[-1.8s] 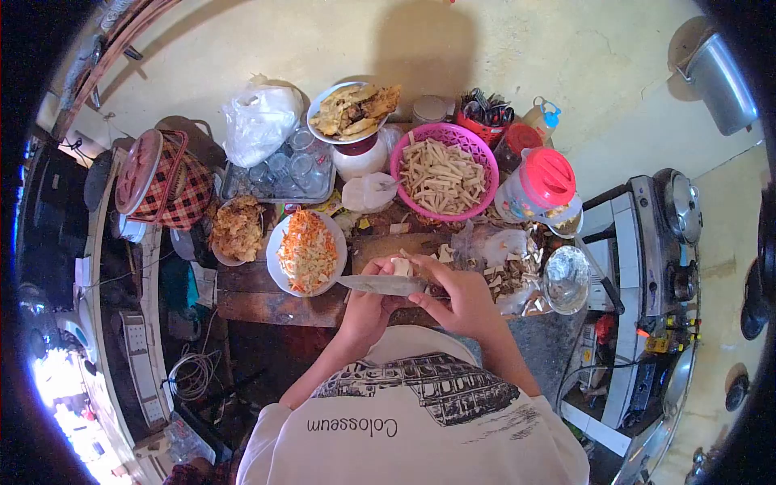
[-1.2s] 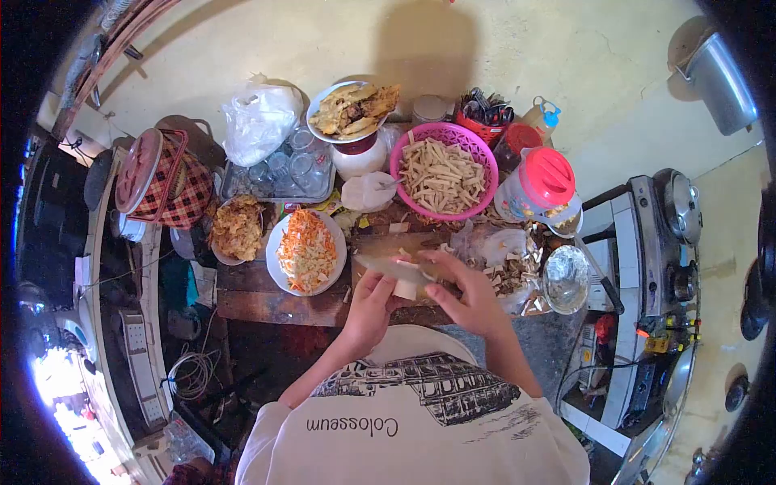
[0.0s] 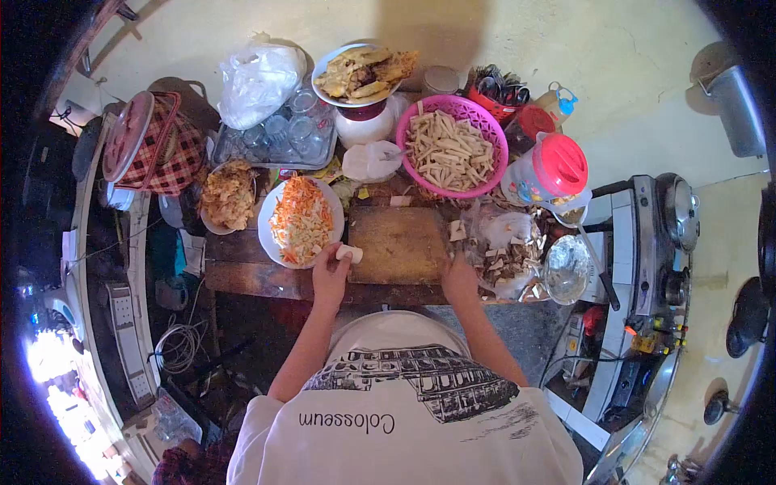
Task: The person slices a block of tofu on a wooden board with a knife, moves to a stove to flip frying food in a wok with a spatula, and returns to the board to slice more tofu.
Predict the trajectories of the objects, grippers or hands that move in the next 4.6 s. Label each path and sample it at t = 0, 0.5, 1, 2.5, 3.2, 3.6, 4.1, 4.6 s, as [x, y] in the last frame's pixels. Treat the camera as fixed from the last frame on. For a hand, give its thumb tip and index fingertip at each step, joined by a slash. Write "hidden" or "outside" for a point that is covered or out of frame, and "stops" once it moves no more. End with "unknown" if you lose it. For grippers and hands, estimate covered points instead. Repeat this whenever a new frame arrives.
kitchen knife: [446, 242] [457, 256] [424, 255] [416, 260] stops
white tofu block: [349, 253] [361, 252] [395, 240] stops
left hand: [348, 254]/[342, 244] [363, 255]/[355, 244] [399, 248]/[394, 235] [397, 244]/[394, 237] stops
right hand: [447, 262]/[455, 259] [452, 274]/[461, 274] [427, 272]/[435, 269] [425, 275]/[430, 279] [421, 274]/[427, 280] [419, 271]/[425, 280] [417, 269]/[424, 274] [422, 273]/[428, 279]

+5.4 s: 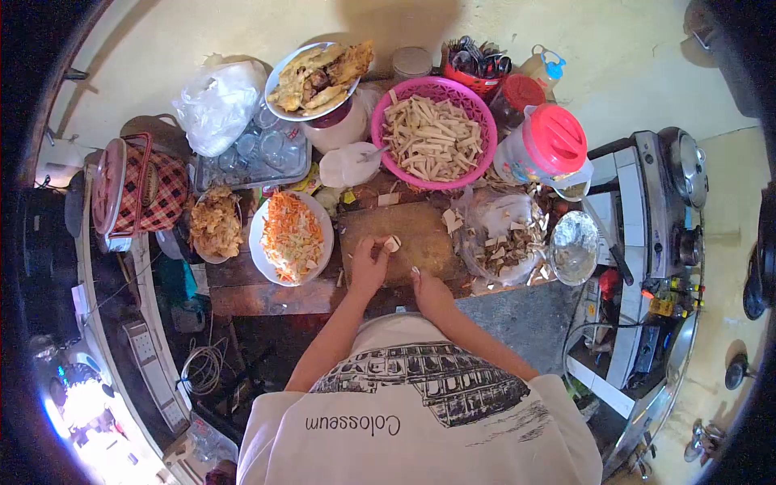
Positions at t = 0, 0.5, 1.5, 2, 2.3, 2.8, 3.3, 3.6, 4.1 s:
right hand: [413, 273]/[419, 277] [416, 277]/[424, 278] [422, 288]/[428, 287] [421, 288]/[428, 285] [421, 288]/[429, 285] [414, 279]/[422, 283] [414, 278]/[421, 284] [411, 275]/[419, 279] [420, 288]/[426, 288]

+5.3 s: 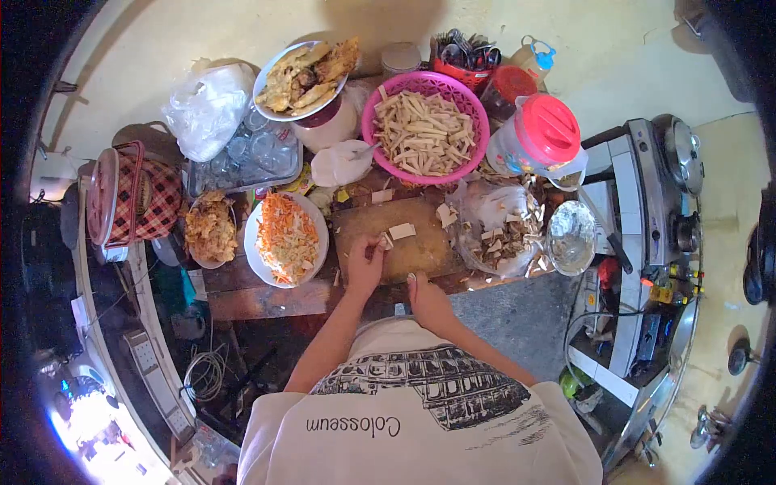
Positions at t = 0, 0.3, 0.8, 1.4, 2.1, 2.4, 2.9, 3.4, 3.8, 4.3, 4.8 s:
right hand: [409, 280]/[419, 285] [404, 271]/[412, 277] [418, 282]/[424, 283] [412, 288]/[419, 290] [408, 281]/[415, 285] [401, 267]/[409, 273] [415, 283]/[420, 285] [409, 287]/[415, 289] [404, 280]/[411, 284] [406, 276]/[411, 279] [406, 285]/[414, 288]

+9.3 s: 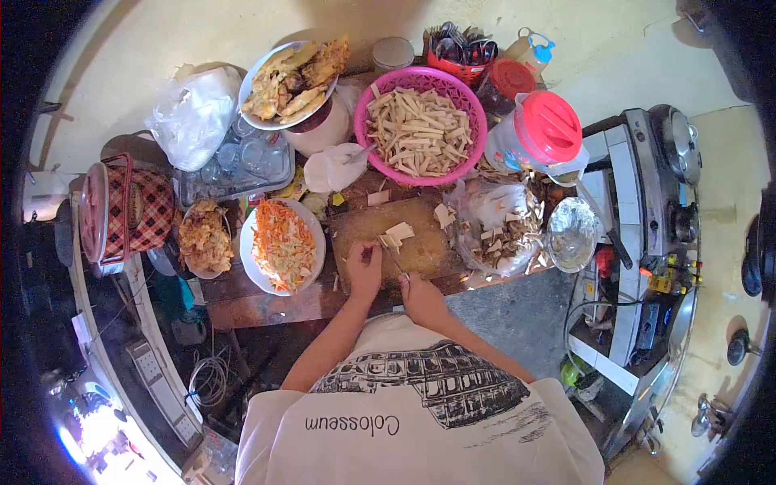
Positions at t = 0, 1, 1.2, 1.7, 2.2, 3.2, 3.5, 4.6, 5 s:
kitchen knife: [394, 261] [393, 262] [394, 262] [396, 263] [395, 262] [393, 262] [384, 274] stops
white tofu block: [382, 241] [383, 246] [384, 249] [384, 249] [371, 254] [371, 254] [371, 254] [362, 267] [360, 265]
left hand: [377, 246]/[375, 248] [376, 248]/[374, 250] [376, 249]/[374, 250] [377, 247]/[372, 242] [425, 275]/[435, 257] [362, 232]/[358, 225] [341, 246]/[334, 237] [371, 265]/[351, 248] [369, 265]/[352, 248]

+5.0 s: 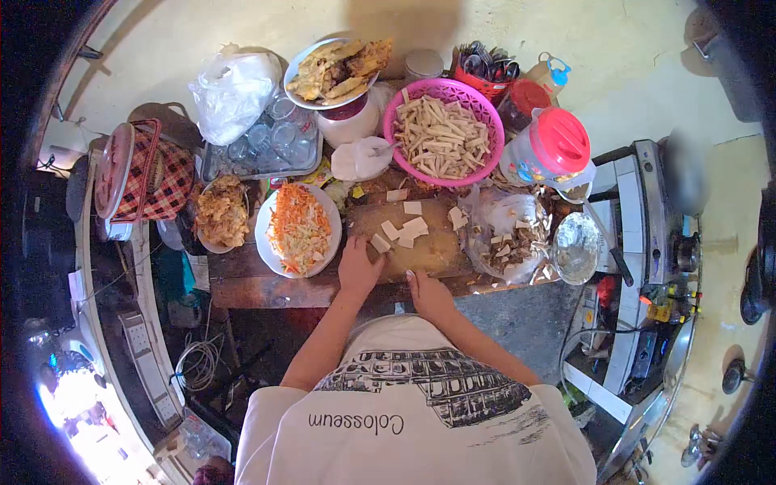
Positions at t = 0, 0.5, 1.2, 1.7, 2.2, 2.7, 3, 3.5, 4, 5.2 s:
left hand: [382, 256]/[367, 237] [382, 256]/[367, 237] [417, 248]/[416, 216] [411, 247]/[421, 216] [408, 244]/[406, 212] [379, 259]/[371, 243] [380, 259]/[371, 241] [412, 250]/[420, 219] [389, 243]/[384, 216] [403, 251]/[412, 219]

